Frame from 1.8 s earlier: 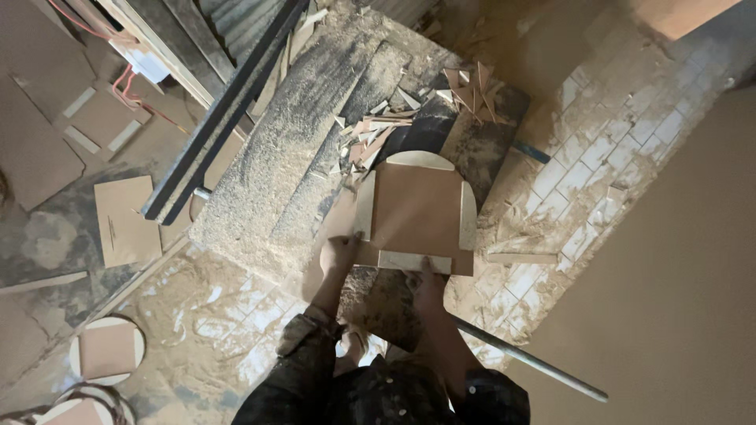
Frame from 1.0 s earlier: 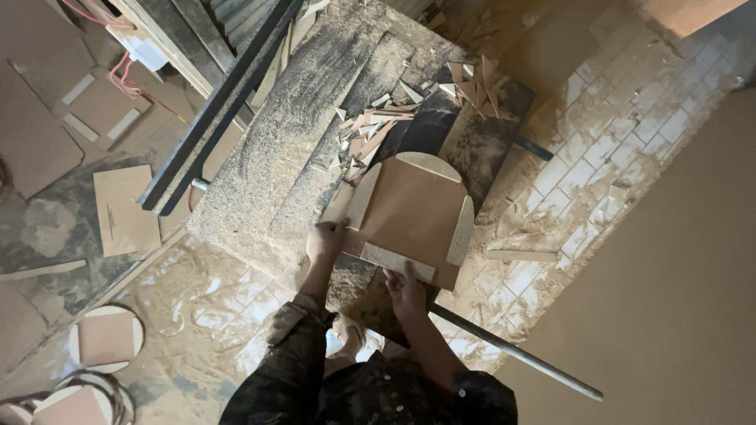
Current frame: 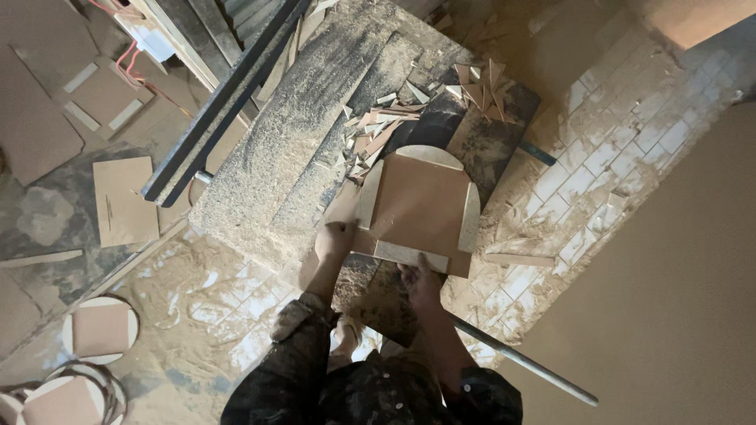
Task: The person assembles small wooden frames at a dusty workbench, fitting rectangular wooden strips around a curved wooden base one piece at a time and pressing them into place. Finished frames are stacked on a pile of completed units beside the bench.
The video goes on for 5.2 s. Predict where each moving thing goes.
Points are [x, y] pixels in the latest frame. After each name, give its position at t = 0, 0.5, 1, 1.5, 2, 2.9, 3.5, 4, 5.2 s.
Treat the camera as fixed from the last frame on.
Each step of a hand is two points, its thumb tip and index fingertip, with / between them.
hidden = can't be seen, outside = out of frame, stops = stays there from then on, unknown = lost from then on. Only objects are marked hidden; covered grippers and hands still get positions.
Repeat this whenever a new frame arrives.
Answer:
rounded brown panel with pale wooden edge strips: [418, 208] [418, 210] [415, 210] [417, 210] [414, 209] [436, 177] [417, 210] [413, 212] [420, 206]
left hand: [359, 217]/[349, 231] [358, 205]/[347, 218] [370, 246]/[363, 252] [373, 224]/[371, 238] [384, 232]/[377, 239] [404, 184]/[390, 198] [381, 225]/[372, 237] [373, 219]/[368, 230] [383, 226]/[373, 242]
right hand: [421, 250]/[413, 250] [411, 249]/[403, 249] [406, 242]/[394, 241] [411, 253]/[392, 250] [434, 256]/[426, 257] [446, 222]/[437, 223] [430, 252]/[424, 251] [418, 256]/[416, 251] [411, 253]/[392, 255]

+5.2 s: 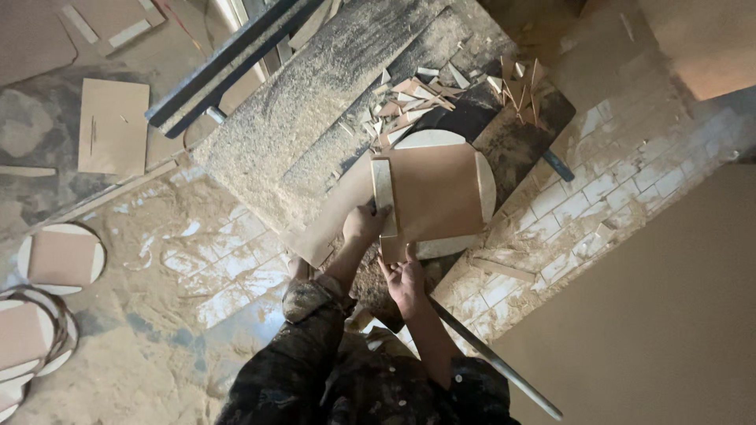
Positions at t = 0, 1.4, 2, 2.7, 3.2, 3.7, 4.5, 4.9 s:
left hand: [392, 205]/[377, 219] [387, 205]/[373, 215] [391, 213]/[377, 225] [384, 210]/[371, 219] [381, 205]/[366, 209] [379, 202]/[365, 208] [380, 190]/[366, 190] [377, 190]/[366, 190]
right hand: [415, 238]/[394, 236] [431, 241]/[418, 237] [434, 235]/[421, 231] [424, 234]/[414, 230] [416, 233]/[407, 231] [410, 235]/[402, 233] [404, 229]/[387, 226] [421, 245]/[406, 243]

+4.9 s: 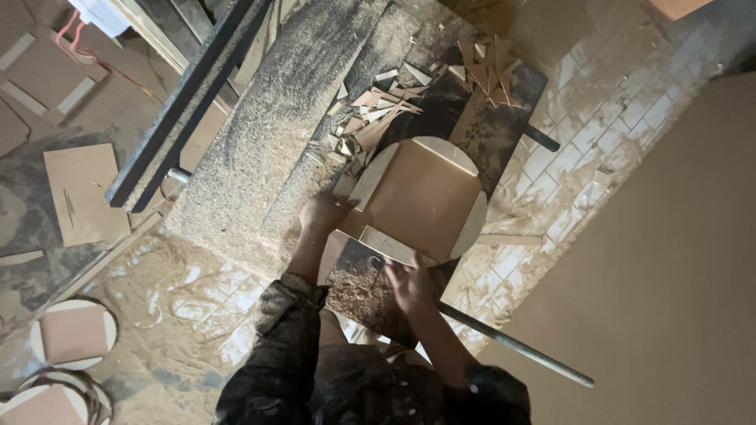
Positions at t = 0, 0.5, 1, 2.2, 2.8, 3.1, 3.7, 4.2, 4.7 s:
left hand: [359, 202]/[349, 203] [352, 191]/[337, 198] [382, 238]/[377, 253] [388, 214]/[379, 225] [381, 218]/[374, 230] [382, 214]/[372, 224] [379, 219]/[372, 232] [388, 234]/[381, 247] [384, 219]/[378, 232]
right hand: [415, 246]/[400, 245] [415, 250]/[403, 248] [406, 248]/[396, 246] [437, 227]/[422, 225] [459, 237]/[445, 238] [457, 239]/[441, 239] [452, 245]/[433, 248] [442, 254]/[431, 248] [440, 248]/[424, 242]

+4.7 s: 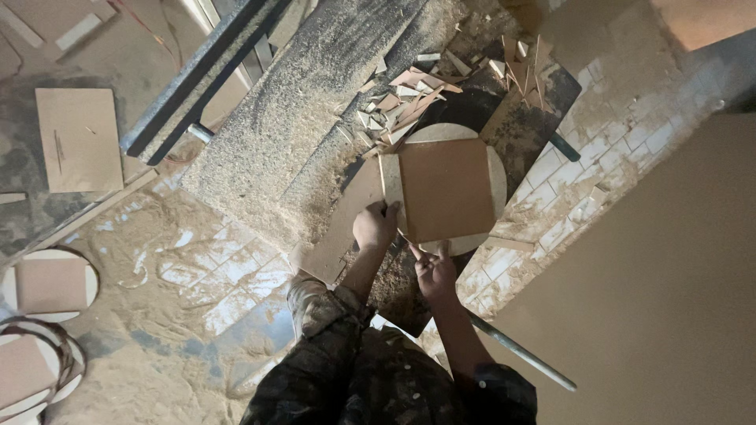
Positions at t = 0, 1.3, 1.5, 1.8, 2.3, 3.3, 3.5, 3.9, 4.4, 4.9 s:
rounded brown panel with pale wooden edge strips: [444, 190] [448, 190] [448, 190] [447, 192] [447, 191] [450, 197] [451, 200] [450, 205] [447, 205] [461, 194]
left hand: [397, 203]/[388, 215] [398, 210]/[393, 224] [397, 203]/[392, 214] [395, 207]/[391, 216] [395, 206]/[391, 217] [396, 207]/[392, 219] [397, 205]/[392, 215] [397, 202]/[391, 212] [398, 194]/[392, 204] [427, 191]/[412, 178]
right hand: [447, 238]/[430, 230] [433, 234]/[419, 232] [432, 232]/[416, 229] [430, 235]/[411, 235] [429, 236]/[412, 235] [418, 230]/[406, 226] [417, 230]/[403, 224] [413, 227]/[396, 219] [412, 221]/[390, 209] [436, 231]/[420, 224]

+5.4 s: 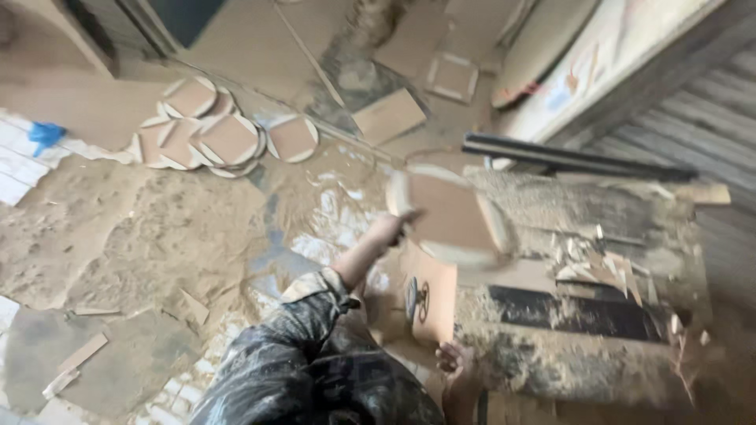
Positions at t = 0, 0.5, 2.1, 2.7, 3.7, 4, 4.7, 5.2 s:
rounded brown panel with pale wooden edge strips: [449, 216] [254, 110] stops
square brown panel with four pale wooden strips: hidden hidden hidden [510, 386] [557, 342] [559, 342] [554, 345] [548, 343]
left hand: [419, 214]/[408, 232] [337, 274]/[334, 267] [382, 412]/[380, 397] [469, 382]/[461, 386] [521, 323]/[508, 328] [519, 324]/[505, 330] [513, 321]/[501, 326] [507, 314]/[496, 319]
right hand: [471, 347]/[450, 344] [452, 370]/[438, 364] unknown

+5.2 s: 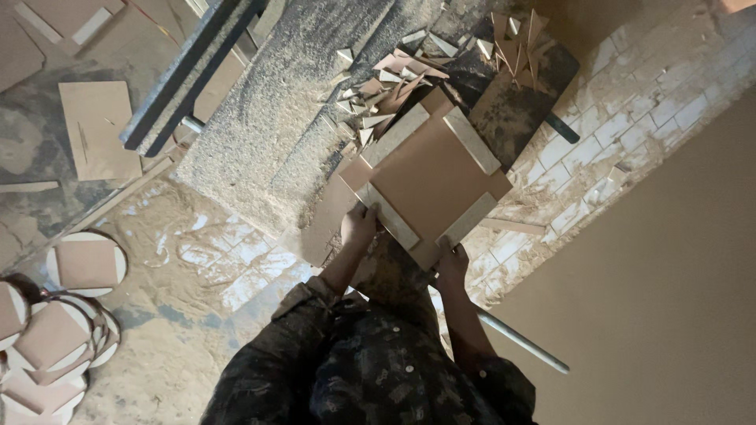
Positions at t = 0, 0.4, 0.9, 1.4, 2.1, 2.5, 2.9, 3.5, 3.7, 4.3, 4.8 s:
square brown panel with four pale wooden strips: [426, 176] [429, 175] [430, 174] [455, 149] [436, 174] [431, 179] [431, 177] [433, 175] [436, 172] [430, 182] [428, 183]
left hand: [379, 201]/[379, 211] [378, 196]/[377, 211] [387, 194]/[378, 206] [405, 158]/[394, 172] [384, 182]/[374, 195] [379, 190]/[370, 205] [379, 180]/[370, 192] [388, 206]/[377, 214] [391, 198]/[379, 205] [381, 207]/[369, 216] [377, 203]/[365, 214]
right hand: [444, 234]/[442, 234] [444, 231]/[441, 229] [441, 228]/[437, 234] [455, 202]/[448, 207] [433, 229]/[431, 226] [428, 234]/[425, 233] [421, 230]/[425, 226] [413, 222]/[409, 223] [415, 217]/[411, 219] [409, 230]/[398, 229] [434, 231]/[426, 228]

